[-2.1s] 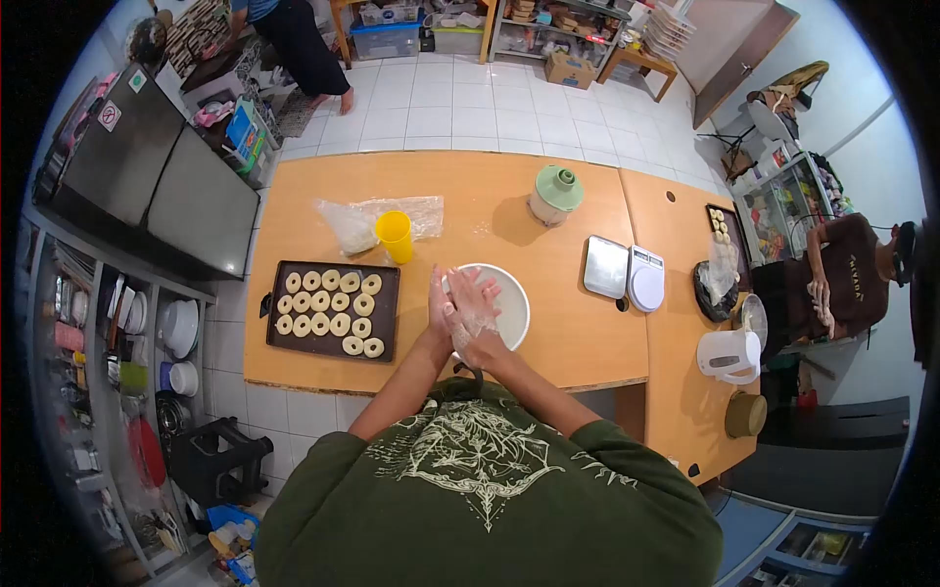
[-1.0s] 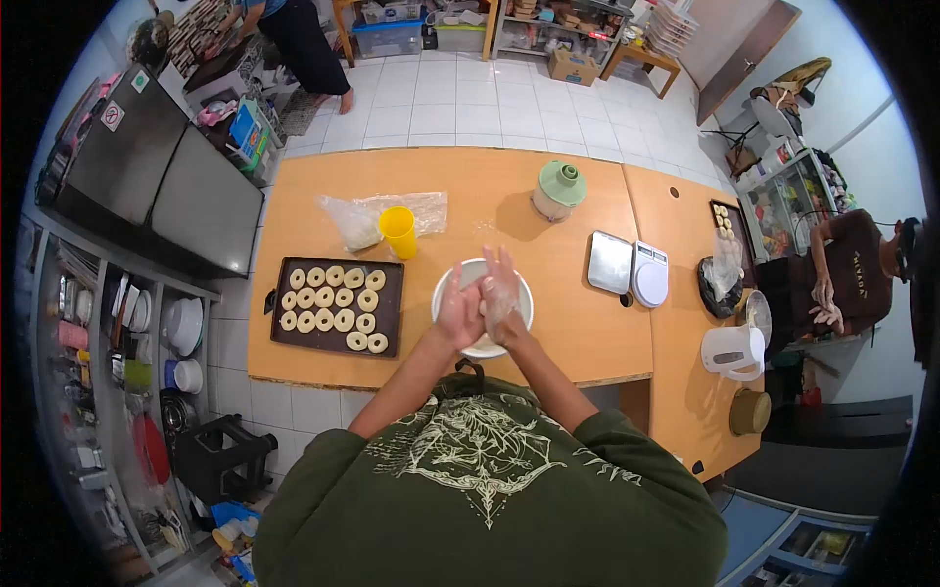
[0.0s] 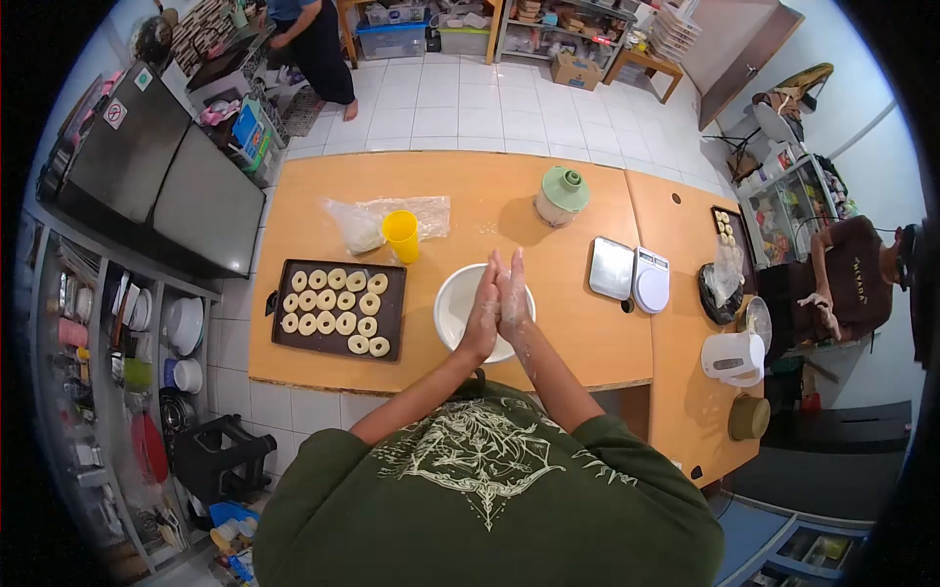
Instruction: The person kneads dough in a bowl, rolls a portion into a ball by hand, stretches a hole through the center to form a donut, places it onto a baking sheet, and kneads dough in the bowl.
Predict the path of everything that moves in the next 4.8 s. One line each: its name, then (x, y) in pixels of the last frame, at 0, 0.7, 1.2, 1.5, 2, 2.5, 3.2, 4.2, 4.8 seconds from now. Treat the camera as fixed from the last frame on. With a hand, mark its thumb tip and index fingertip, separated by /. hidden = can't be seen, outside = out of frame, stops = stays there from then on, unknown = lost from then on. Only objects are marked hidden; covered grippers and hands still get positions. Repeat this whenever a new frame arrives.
left hand: (492, 284)/(495, 257) (455, 259)/(485, 252) (447, 258)/(476, 247) (452, 262)/(482, 258) (451, 264)/(473, 259) (456, 258)/(481, 245) (479, 276)/(504, 267) (476, 272)/(502, 267) (470, 259)/(505, 252)
right hand: (522, 251)/(497, 248) (487, 277)/(485, 257) (492, 267)/(485, 256) (482, 277)/(477, 259) (478, 283)/(474, 267) (494, 276)/(485, 258) (503, 252)/(495, 237) (502, 269)/(491, 250) (488, 281)/(489, 247)

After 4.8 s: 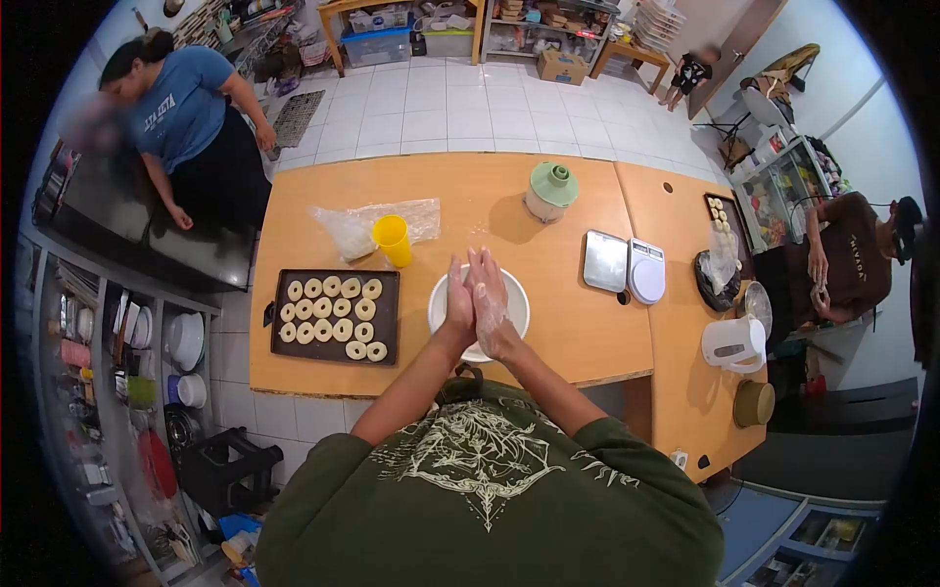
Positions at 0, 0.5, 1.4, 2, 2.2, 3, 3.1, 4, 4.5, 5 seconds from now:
left hand: (457, 259)/(493, 249) (452, 254)/(497, 248) (467, 262)/(507, 258) (449, 258)/(494, 250) (474, 269)/(520, 267) (449, 252)/(506, 250) (457, 253)/(514, 254) (468, 266)/(517, 265) (446, 263)/(492, 253) (438, 262)/(488, 253)
right hand: (475, 279)/(476, 246) (489, 269)/(492, 243) (508, 260)/(511, 233) (481, 276)/(481, 248) (494, 262)/(500, 233) (506, 254)/(505, 217) (492, 260)/(495, 225) (490, 269)/(491, 237) (473, 287)/(474, 254) (476, 286)/(474, 259)

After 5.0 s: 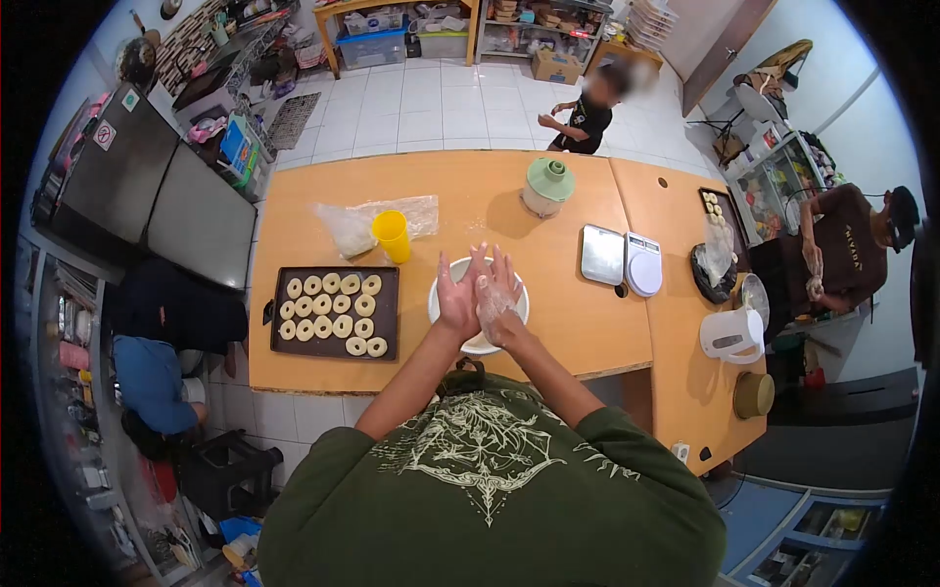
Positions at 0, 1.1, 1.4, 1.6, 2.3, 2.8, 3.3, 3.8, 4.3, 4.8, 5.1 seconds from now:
left hand: (440, 252)/(488, 243) (473, 262)/(510, 251) (456, 257)/(508, 251) (461, 258)/(515, 256) (472, 261)/(516, 254) (462, 255)/(505, 249) (460, 252)/(509, 248) (477, 263)/(522, 260) (473, 258)/(511, 249) (469, 255)/(514, 253) (474, 255)/(519, 252)
right hand: (477, 276)/(474, 249) (484, 258)/(485, 229) (495, 262)/(500, 231) (490, 263)/(489, 228) (485, 267)/(487, 236) unknown

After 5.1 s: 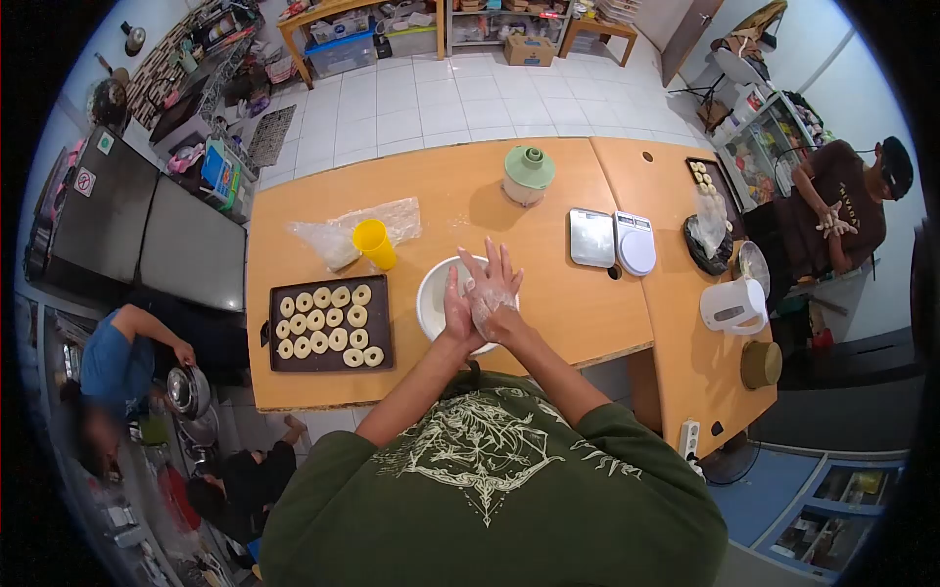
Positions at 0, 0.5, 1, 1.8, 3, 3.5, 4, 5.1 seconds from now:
left hand: (450, 259)/(498, 250) (438, 260)/(489, 249) (450, 259)/(503, 254) (440, 262)/(490, 247) (442, 257)/(505, 252) (426, 279)/(468, 236) (426, 277)/(465, 248) (439, 272)/(490, 250)
right hand: (467, 277)/(466, 247) (468, 277)/(468, 250) (478, 268)/(478, 237) (468, 270)/(471, 236) (456, 279)/(462, 234) (447, 296)/(440, 252) (438, 300)/(433, 258) (453, 274)/(451, 233)

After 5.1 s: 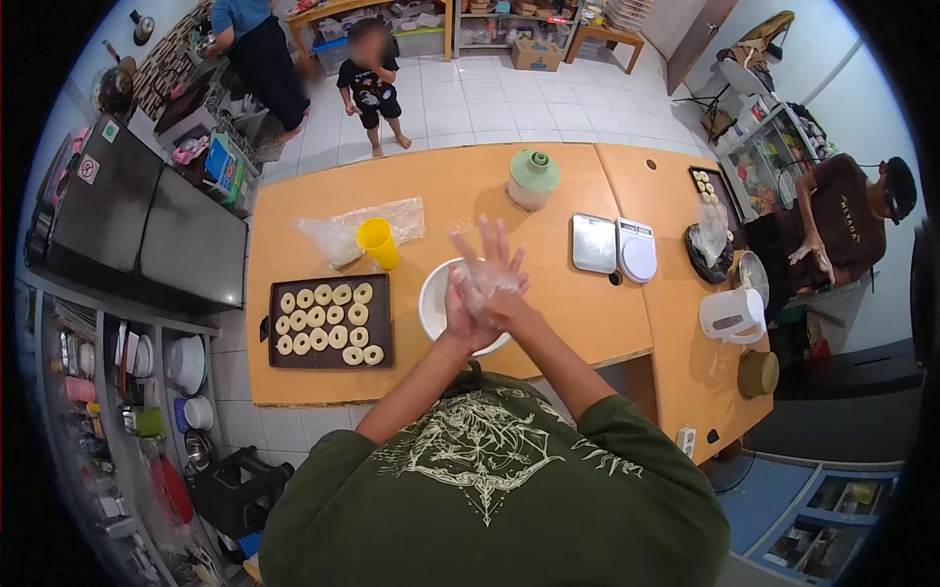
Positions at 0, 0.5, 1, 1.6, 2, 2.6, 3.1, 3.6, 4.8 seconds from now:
small piece of pale dough: hidden (484, 304) hidden hidden hidden hidden hidden (452, 293) (460, 301)
left hand: (444, 273)/(495, 252) (437, 252)/(510, 246) (448, 260)/(512, 253) (425, 256)/(486, 240) (420, 255)/(484, 237) (433, 260)/(498, 245) (420, 270)/(468, 238) (406, 250)/(471, 232) (414, 257)/(474, 240)
right hand: (458, 275)/(458, 234) (487, 239)/(485, 203) (451, 269)/(455, 227) (453, 278)/(453, 240) (444, 293)/(443, 252) (437, 283)/(440, 241) (428, 293)/(429, 249) (458, 331)/(460, 284) (454, 342)/(455, 301)

